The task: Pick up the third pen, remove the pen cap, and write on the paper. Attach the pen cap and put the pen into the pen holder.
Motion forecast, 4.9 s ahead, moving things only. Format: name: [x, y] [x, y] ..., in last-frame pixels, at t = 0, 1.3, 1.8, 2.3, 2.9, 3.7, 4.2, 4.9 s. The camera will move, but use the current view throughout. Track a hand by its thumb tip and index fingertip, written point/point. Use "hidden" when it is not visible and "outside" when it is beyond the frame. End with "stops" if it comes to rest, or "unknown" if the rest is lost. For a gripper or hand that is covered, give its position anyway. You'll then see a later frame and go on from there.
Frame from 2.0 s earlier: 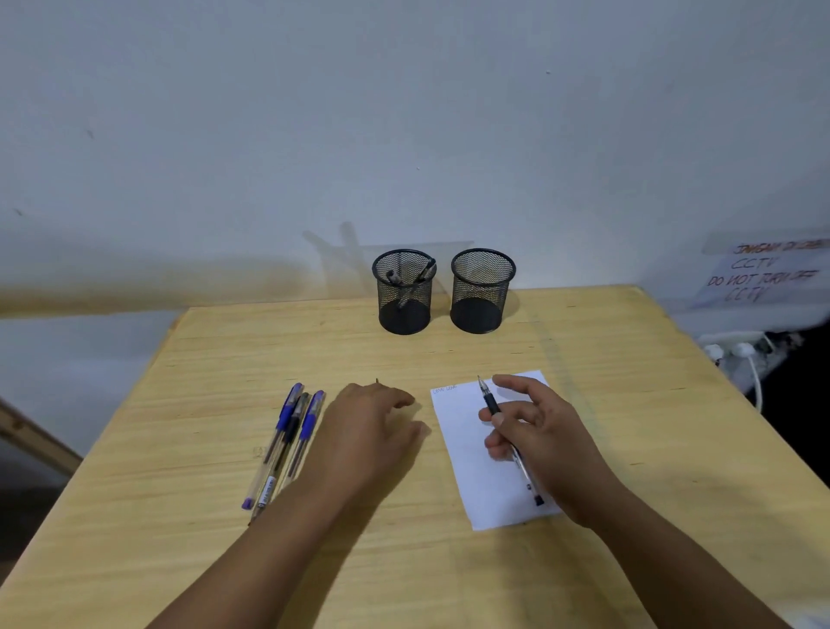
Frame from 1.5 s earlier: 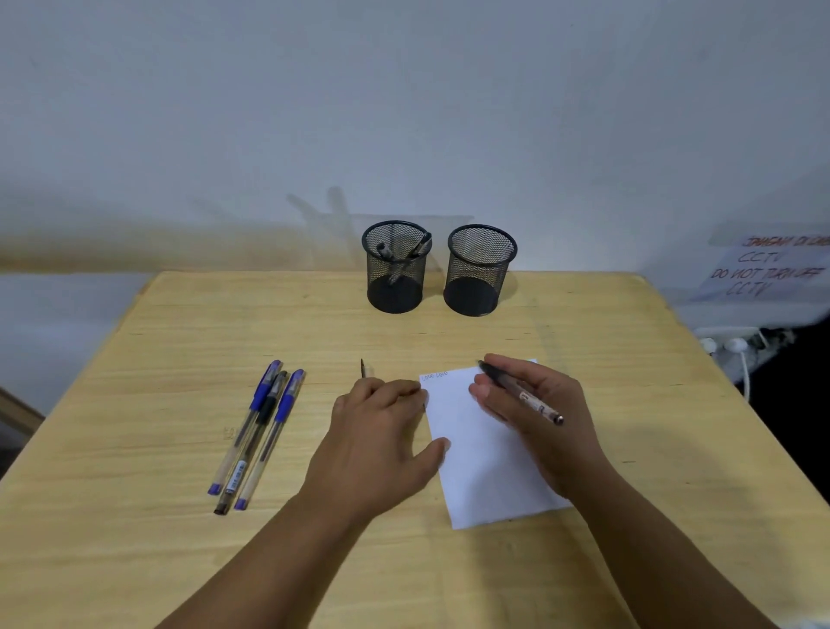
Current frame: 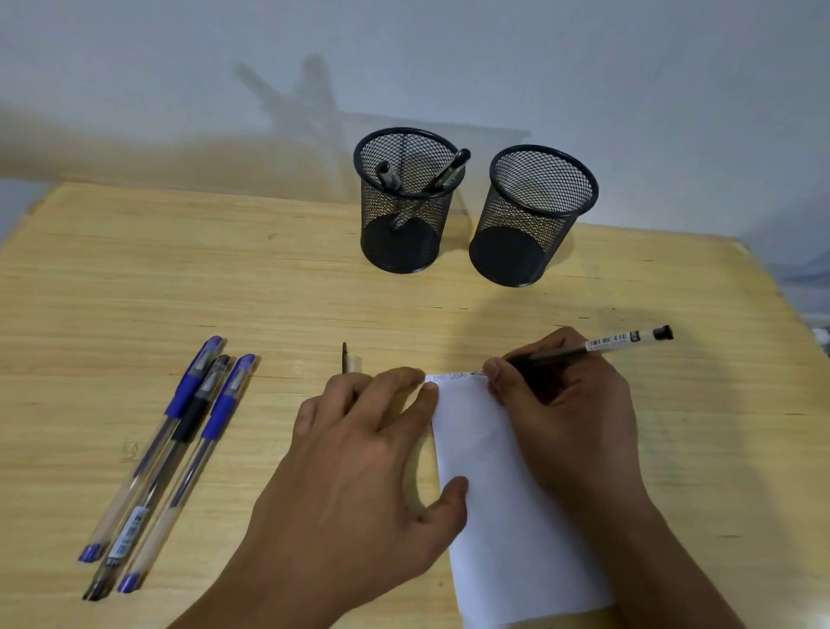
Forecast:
black gel pen: [581, 349] [579, 355] [589, 355] [591, 355] [592, 353] [623, 348] [666, 373] [694, 396]
black pen cap: [349, 361] [349, 361] [349, 361] [349, 361] [349, 361] [349, 361] [349, 361] [416, 365]
left hand: [462, 490]/[433, 406] [462, 490]/[435, 407] [463, 489]/[435, 406] [463, 489]/[433, 406] [462, 488]/[432, 403] [470, 485]/[440, 389] [416, 439]/[418, 389] [403, 383]/[432, 369]
right hand: [488, 364]/[506, 376] [491, 363]/[506, 370] [496, 361]/[513, 370] [499, 360]/[516, 368] [501, 361]/[519, 366] [538, 338]/[535, 358] [567, 361]/[567, 371] [576, 398]/[577, 386]

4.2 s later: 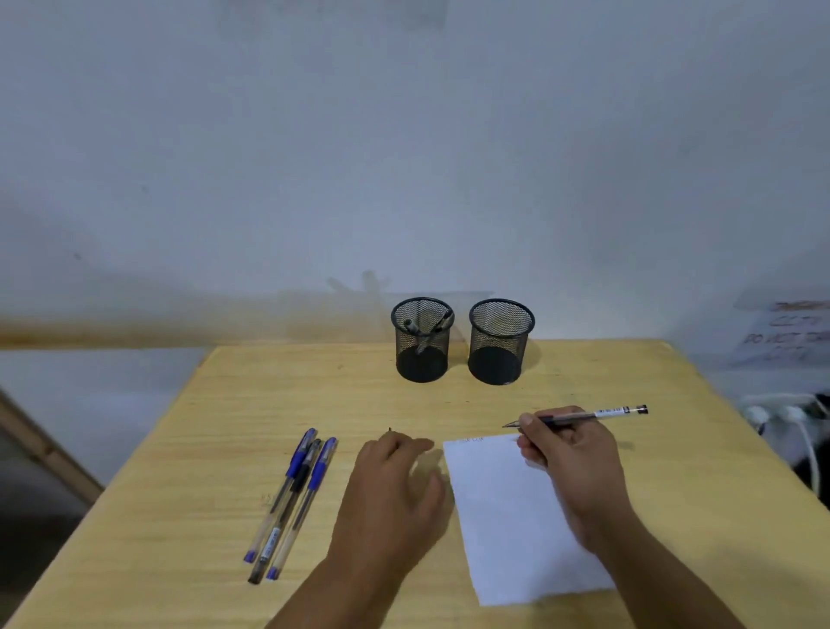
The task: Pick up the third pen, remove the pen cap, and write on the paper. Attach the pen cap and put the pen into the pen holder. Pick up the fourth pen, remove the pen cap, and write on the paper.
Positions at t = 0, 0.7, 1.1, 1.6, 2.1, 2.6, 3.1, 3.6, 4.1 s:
black gel pen: [577, 418] [564, 416] [533, 418] [526, 420] [512, 363] [474, 305] [439, 323] [434, 328] [434, 328]
black pen cap: [390, 431] [435, 430] [455, 440] [460, 426] [463, 404] hidden hidden hidden hidden
left hand: [437, 473]/[437, 445] [426, 435]/[442, 425] [445, 446]/[461, 434] [452, 424]/[459, 413] [460, 405]/[469, 406] [436, 367]/[394, 338] [438, 349]/[401, 329] [402, 379]/[399, 365] [341, 428]/[342, 435]
right hand: [523, 419]/[524, 424] [515, 427]/[512, 419] [489, 430]/[498, 424] [480, 419]/[479, 417] [470, 381]/[484, 378] [488, 315]/[486, 316] [443, 300]/[443, 306] [441, 336]/[435, 328] [304, 507]/[297, 494]

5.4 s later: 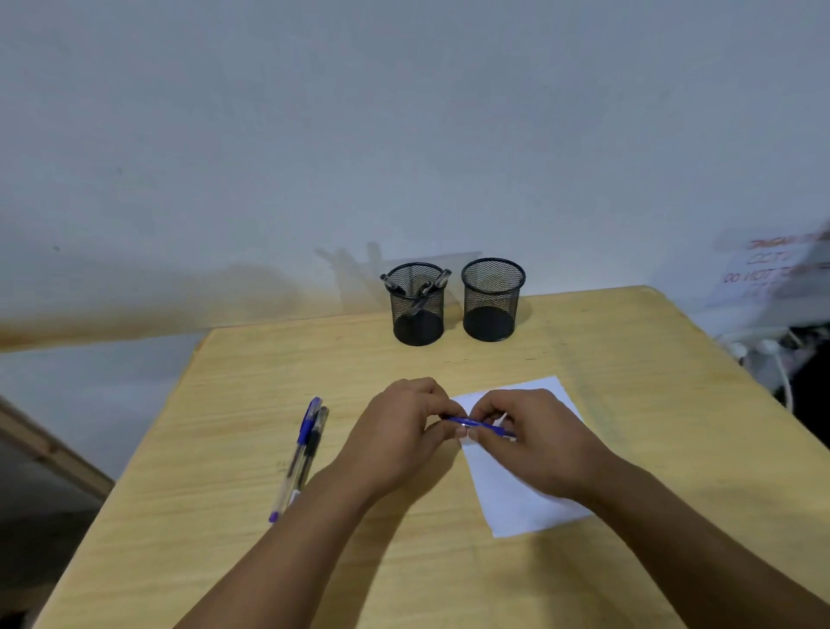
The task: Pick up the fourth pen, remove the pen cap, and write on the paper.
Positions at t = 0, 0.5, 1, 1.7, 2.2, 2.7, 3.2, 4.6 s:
blue gel pen: [501, 431] [529, 433] [552, 434] [548, 361] [547, 359] [542, 360] [542, 363] [549, 361]
blue pen cap: [460, 420] [440, 402] [410, 407] [407, 390] stops
left hand: [464, 424]/[468, 418] [439, 407]/[442, 403] [407, 410]/[411, 386] [490, 448]/[460, 392] [490, 458]/[459, 411] stops
right hand: [467, 430]/[467, 429] [495, 422]/[503, 430] [545, 408]/[526, 390] [503, 376]/[504, 366] [500, 377]/[502, 378] [494, 381]/[499, 383] [495, 383]/[499, 383] [500, 379]/[505, 378]

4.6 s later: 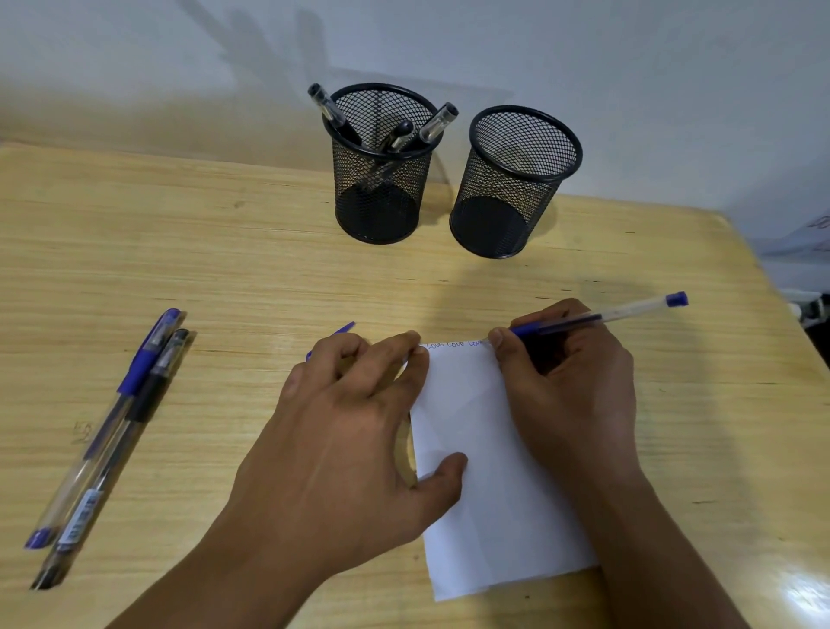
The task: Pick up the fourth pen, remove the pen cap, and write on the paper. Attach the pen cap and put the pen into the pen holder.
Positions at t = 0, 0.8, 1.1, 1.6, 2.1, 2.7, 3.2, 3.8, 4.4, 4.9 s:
blue gel pen: [589, 320] [600, 317] [615, 321] [640, 334] [659, 410] [619, 434] [614, 444] [596, 439] [678, 212] [572, 156]
blue pen cap: [335, 336] [335, 336] [335, 336] [335, 336] [326, 355] [431, 442] [474, 455] [490, 458] [661, 288] [624, 220]
left hand: [460, 467]/[420, 366] [458, 465]/[422, 367] [458, 470]/[424, 371] [454, 445]/[428, 322] [301, 374]/[310, 391] [404, 458]/[414, 463] [444, 467]/[450, 464] [473, 463]/[486, 469] [537, 278]/[488, 232] [539, 210]/[484, 184]
right hand: [499, 330]/[508, 331] [510, 324]/[522, 327] [528, 319]/[538, 325] [554, 338]/[557, 353] [554, 422]/[571, 409] [540, 456]/[555, 448] [537, 463]/[552, 460] [528, 456]/[551, 447] [678, 236]/[691, 233] [587, 143]/[581, 135]

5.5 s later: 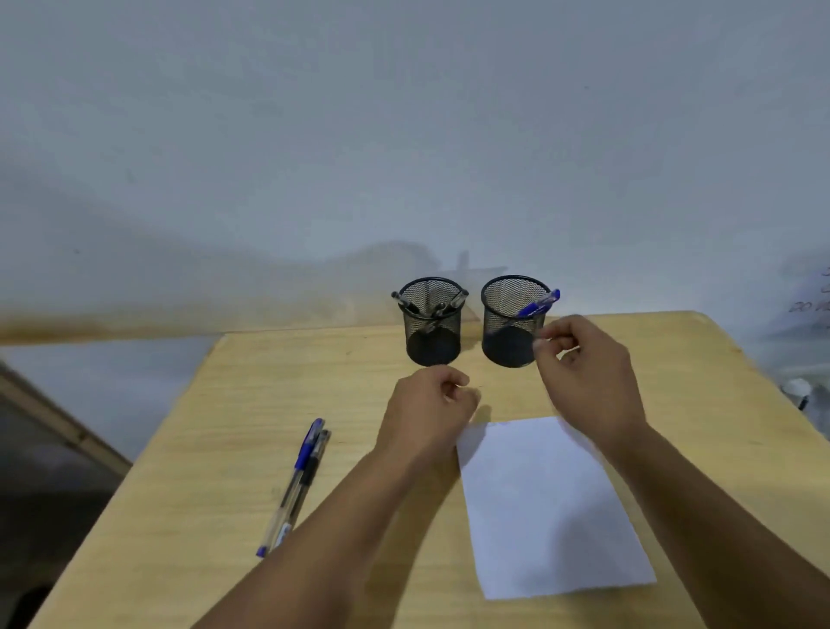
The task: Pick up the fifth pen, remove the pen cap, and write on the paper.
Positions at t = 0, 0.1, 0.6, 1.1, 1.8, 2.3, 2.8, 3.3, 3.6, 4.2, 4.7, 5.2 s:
black gel pen: [301, 494] [301, 494] [301, 494] [334, 491] [487, 469] [533, 470] [590, 491] [628, 455] [590, 396] [581, 384] [576, 394] [581, 396]
black pen cap: [322, 444] [322, 444] [322, 444] [311, 458] [437, 452] [482, 451] [419, 440] [443, 440] stops
left hand: [475, 388]/[469, 383] [435, 406]/[432, 401] [307, 439]/[330, 428] [310, 451]/[328, 446] [442, 454]/[446, 445] [480, 452]/[489, 447] [413, 445]/[423, 434] [468, 504]/[462, 457] [493, 539]/[478, 472] [490, 531]/[476, 472] stops
right hand: [539, 341]/[539, 339] [492, 386]/[489, 382] [311, 503]/[270, 493] [322, 508]/[315, 506] [475, 479]/[472, 473] [495, 461]/[502, 472] [566, 459]/[558, 434] [587, 439]/[587, 419] [546, 408]/[542, 401] [534, 399]/[543, 399] [528, 407]/[536, 409] [531, 411]/[540, 411]

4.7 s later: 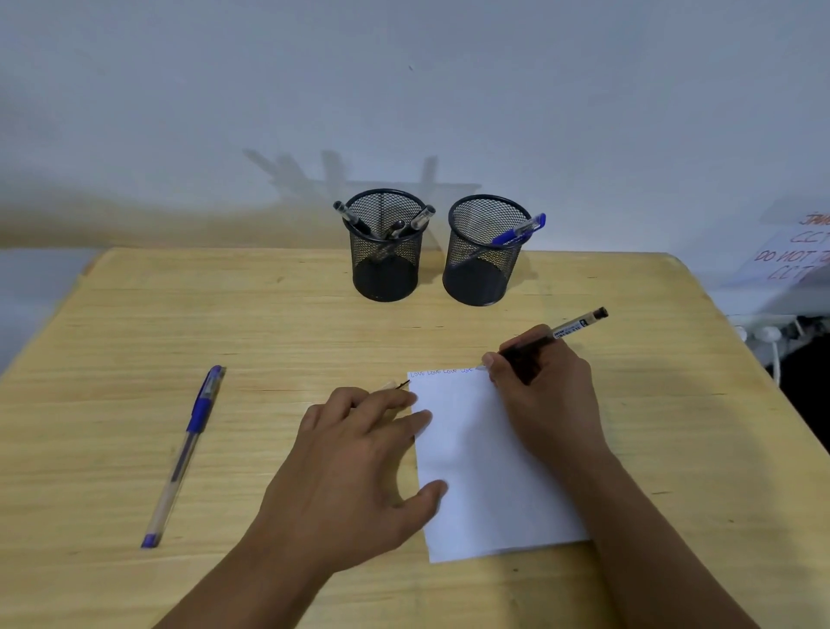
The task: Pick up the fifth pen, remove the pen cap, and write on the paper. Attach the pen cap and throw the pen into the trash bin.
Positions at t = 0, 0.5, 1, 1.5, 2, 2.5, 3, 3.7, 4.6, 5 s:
black gel pen: [546, 338] [551, 341] [575, 333] [628, 382] [663, 435] [706, 489] outside outside hidden hidden
black pen cap: [398, 385] [398, 385] [398, 385] [390, 404] [439, 405] [589, 473] [719, 529] outside hidden hidden
left hand: [443, 489]/[428, 424] [443, 490]/[428, 423] [444, 489]/[429, 420] [380, 410]/[391, 374] [404, 393]/[423, 392] [548, 456]/[571, 449] [664, 499]/[700, 510] outside outside outside
right hand: [492, 351]/[501, 354] [495, 355]/[506, 356] [519, 340]/[523, 343] [553, 386]/[558, 386] [585, 428]/[594, 416] [627, 475]/[642, 471] [735, 534]/[752, 533] outside outside outside

